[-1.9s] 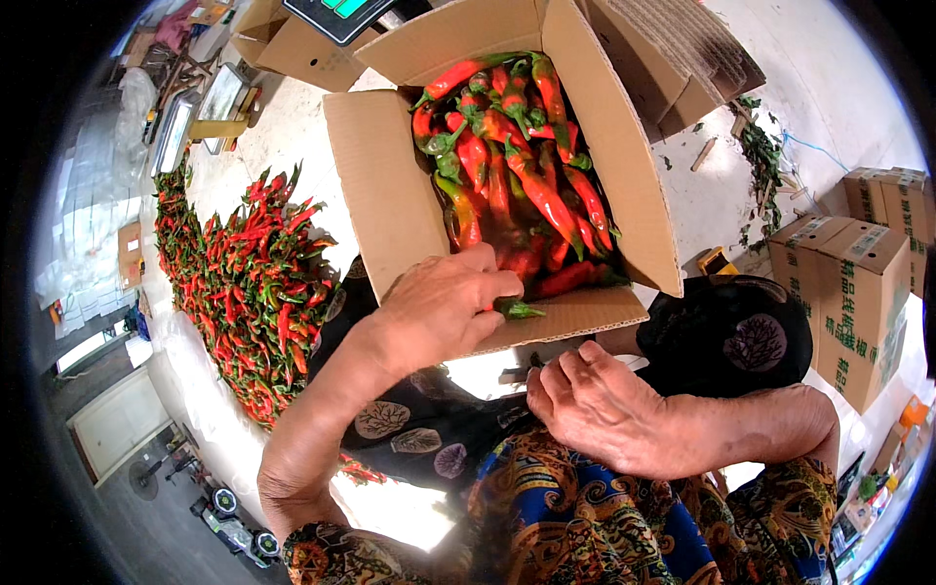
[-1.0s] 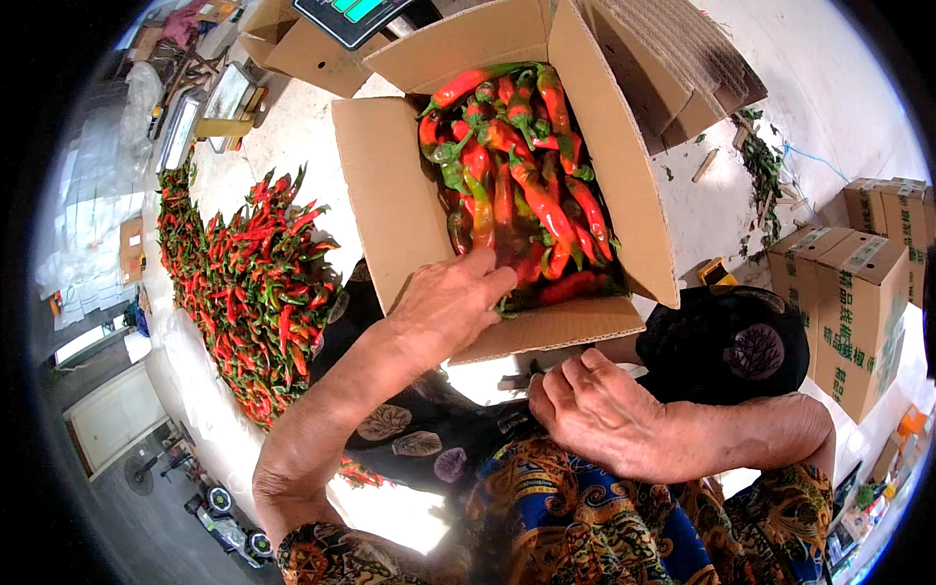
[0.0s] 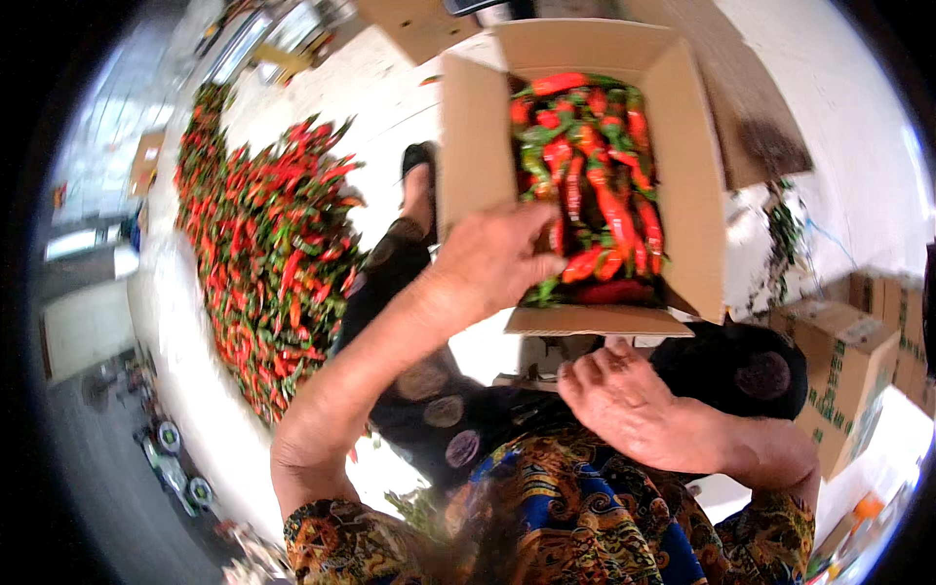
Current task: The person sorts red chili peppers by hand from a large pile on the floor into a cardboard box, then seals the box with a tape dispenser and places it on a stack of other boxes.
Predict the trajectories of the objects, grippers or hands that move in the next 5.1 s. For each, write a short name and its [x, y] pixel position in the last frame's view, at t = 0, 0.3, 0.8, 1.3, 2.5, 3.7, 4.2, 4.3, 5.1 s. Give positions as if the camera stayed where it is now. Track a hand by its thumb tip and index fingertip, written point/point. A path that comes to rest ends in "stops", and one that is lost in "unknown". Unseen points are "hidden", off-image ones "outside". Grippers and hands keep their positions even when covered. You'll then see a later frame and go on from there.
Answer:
bunch of red and green chili peppers: hidden [414, 336] [414, 336] [399, 338] [263, 341] [688, 217] [684, 254] [664, 271] [700, 258]
glossy red chili pepper: hidden hidden hidden hidden [336, 321] [582, 186] [613, 88] [602, 92] [590, 97]
left hand: [546, 257]/[544, 207] [352, 298]/[354, 280] [428, 346]/[412, 339] [420, 331]/[407, 333] [312, 315]/[328, 264] [596, 216]/[590, 188] [601, 103]/[597, 85] [587, 99]/[583, 85] [571, 112]/[572, 98]
right hand: [595, 394]/[590, 371] [582, 438]/[565, 415] [460, 480]/[437, 455] [448, 464]/[428, 438] [519, 387]/[501, 356] [622, 233]/[604, 201] [607, 284]/[611, 250] [593, 309]/[605, 269] [607, 308]/[628, 252]

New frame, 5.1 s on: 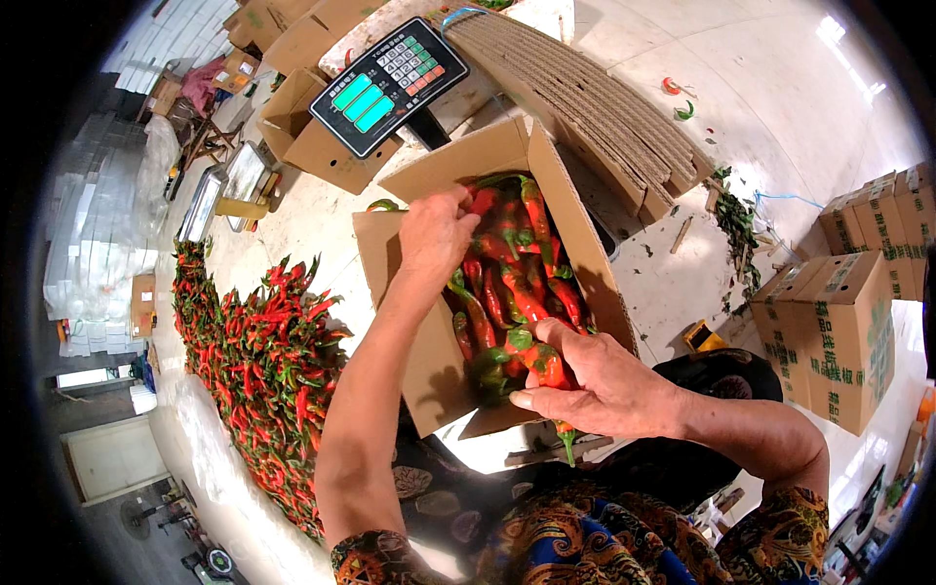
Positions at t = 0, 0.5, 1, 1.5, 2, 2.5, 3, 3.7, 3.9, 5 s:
bunch of red and green chili peppers: [543, 366] [537, 359] [542, 341] [575, 302] [576, 301] [560, 307] [548, 321] [584, 263] [580, 266] hidden
left hand: [470, 222]/[467, 207] [482, 211]/[476, 188] [513, 315]/[520, 287] [502, 366]/[503, 325] [468, 334]/[470, 309] [463, 342]/[455, 315] [488, 341]/[481, 314] [535, 376]/[523, 343] [551, 380]/[546, 340] [468, 287]/[470, 260]
right hand: [522, 404]/[537, 344] [515, 392]/[530, 344] [508, 371]/[535, 302] [524, 330]/[543, 244] [544, 310]/[538, 252] [540, 331]/[546, 259] [534, 353]/[532, 284] [576, 261]/[561, 228] [572, 269]/[556, 229] [525, 281]/[513, 261]

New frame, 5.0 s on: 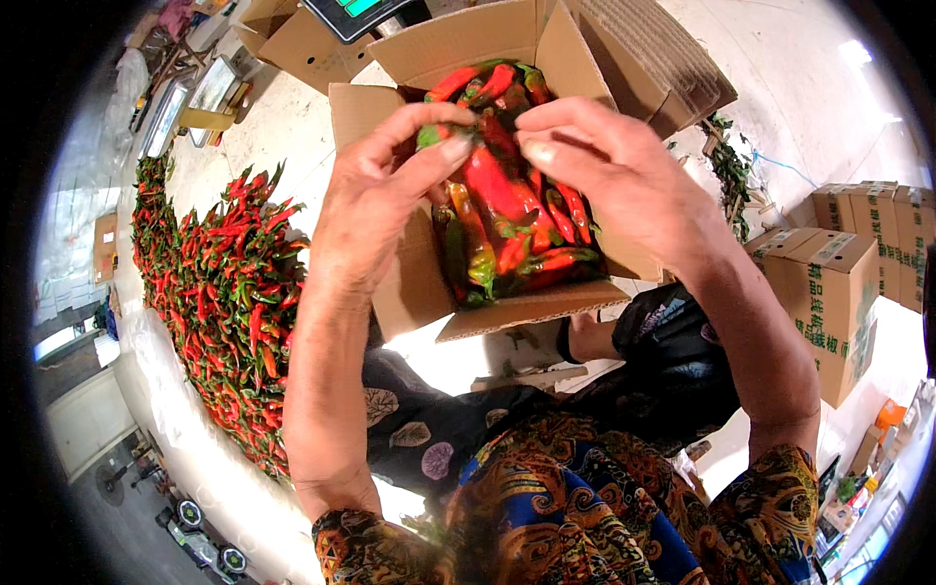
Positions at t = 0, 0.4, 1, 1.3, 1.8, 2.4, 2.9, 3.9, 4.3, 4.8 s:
red chili pepper with green stem: [488, 178] [503, 213] [419, 217] [420, 211] [495, 252] [496, 265] [493, 244] stops
left hand: [470, 147]/[471, 127] [478, 183]/[480, 160] [398, 187]/[404, 166] [417, 178]/[425, 158] [494, 221]/[500, 201] [480, 235]/[478, 206] [426, 161]/[436, 140] [417, 178]/[434, 162] [423, 155]/[438, 132] [431, 148]/[432, 106]
right hand: [542, 147]/[525, 131] [617, 141]/[611, 121] [586, 273]/[568, 248] [570, 276]/[563, 256] [578, 268]/[560, 254] [567, 272]/[557, 270] [549, 274]/[545, 260] [562, 279]/[538, 262] [562, 285]/[539, 264] [560, 288]/[538, 271]

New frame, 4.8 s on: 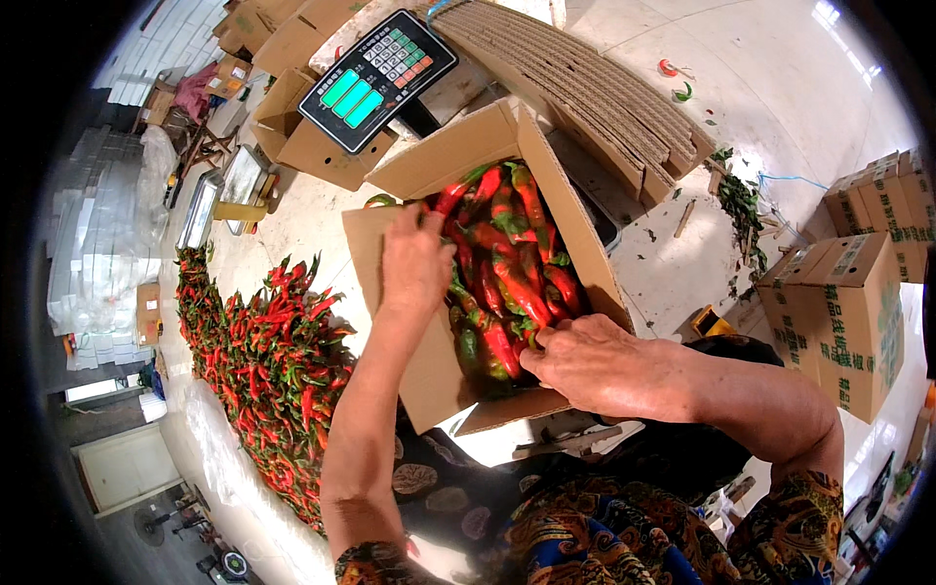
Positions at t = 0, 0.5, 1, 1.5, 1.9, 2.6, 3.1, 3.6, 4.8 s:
long red chili pepper: [450, 196] [450, 196] [455, 192] [441, 186] [425, 179] [467, 268] hidden hidden [459, 271]
left hand: [445, 251]/[439, 212] [442, 245]/[434, 213] [442, 245]/[442, 217] [466, 202]/[463, 176] [419, 164]/[402, 149] [462, 246]/[447, 230] [511, 236]/[485, 195] [493, 278]/[465, 214] [320, 396]/[330, 383]
right hand: [566, 374]/[546, 360] [568, 372]/[550, 353] [569, 374]/[554, 357] [567, 376]/[557, 363] [567, 374]/[554, 358] [549, 382]/[532, 356] [551, 381]/[540, 361] [540, 395]/[517, 369] [551, 487]/[538, 470]

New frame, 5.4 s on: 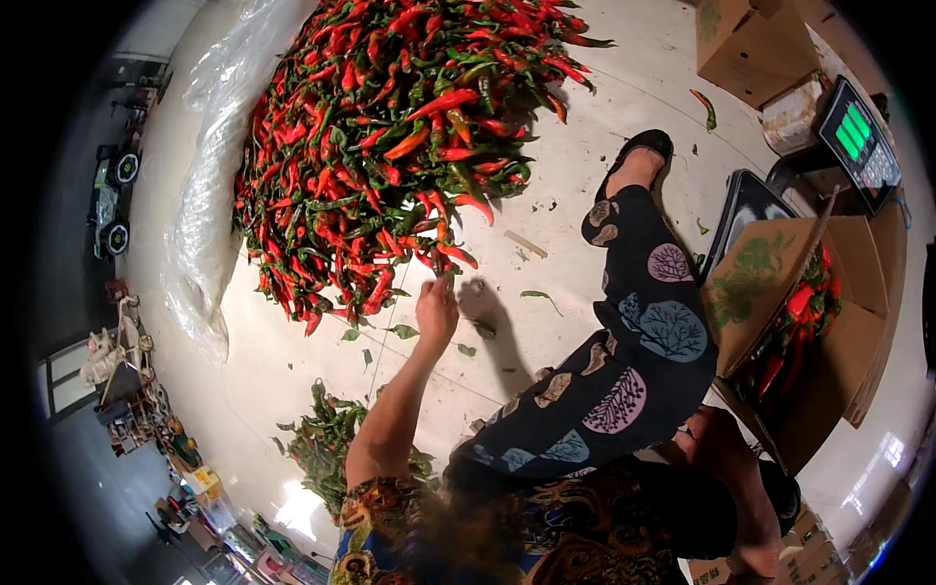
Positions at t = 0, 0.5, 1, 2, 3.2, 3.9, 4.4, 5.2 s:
small handful of red and orange chili peppers: [455, 256] [465, 252] [459, 212] [445, 214] [432, 248] [439, 248] [462, 241] [592, 148]
left hand: [448, 296]/[451, 280] [468, 257]/[463, 251] [443, 220]/[449, 208] [457, 217]/[442, 221] [434, 242]/[429, 239] [447, 245]/[437, 245] [477, 242]/[477, 240] [613, 162]/[613, 154]
right hand: [672, 440]/[674, 429] [667, 420]/[671, 392] [668, 421]/[670, 397] [651, 415]/[652, 387] [666, 419]/[676, 403] [671, 421]/[676, 406] [671, 424]/[671, 409] [681, 450]/[676, 425]

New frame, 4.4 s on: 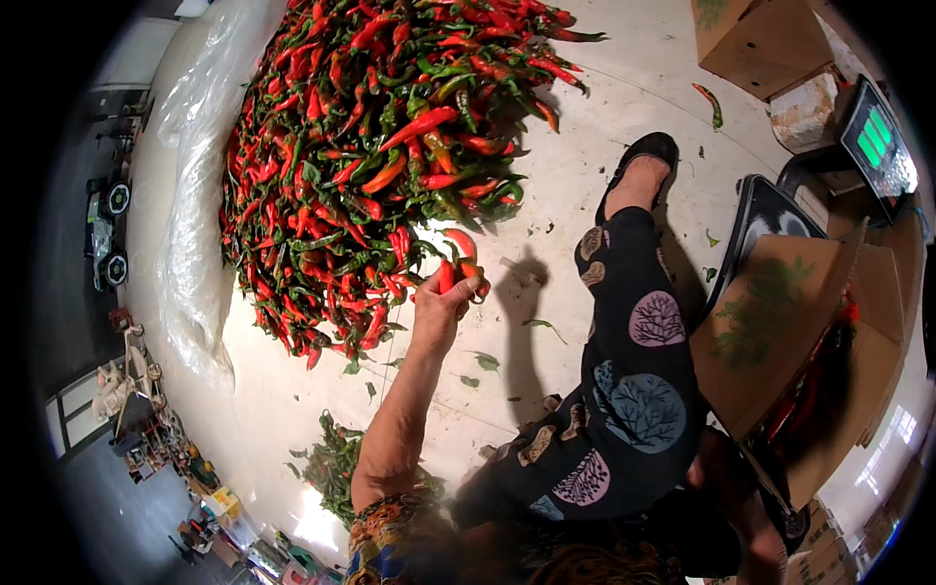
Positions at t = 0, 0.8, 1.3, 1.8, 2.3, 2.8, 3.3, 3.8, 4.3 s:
small handful of red and orange chili peppers: [459, 276] [599, 186] hidden hidden hidden hidden hidden hidden hidden
handful of red and green chili peppers: hidden hidden hidden [356, 287] [397, 248] [396, 285] [420, 245] [577, 206] [826, 359]
left hand: [475, 277]/[476, 273] [624, 201]/[624, 189] [836, 42]/[824, 35] [374, 280]/[373, 278] [406, 259]/[394, 256] [405, 280]/[404, 273] [429, 240]/[436, 229] [593, 219]/[589, 179] [830, 384]/[830, 330]
right hand: [681, 457]/[681, 442] [689, 491]/[684, 469] [696, 451]/[679, 433] [681, 479]/[675, 457] [688, 447]/[692, 434] [679, 462]/[690, 436] [676, 463]/[692, 436] [673, 477]/[674, 450] [669, 508]/[681, 484]

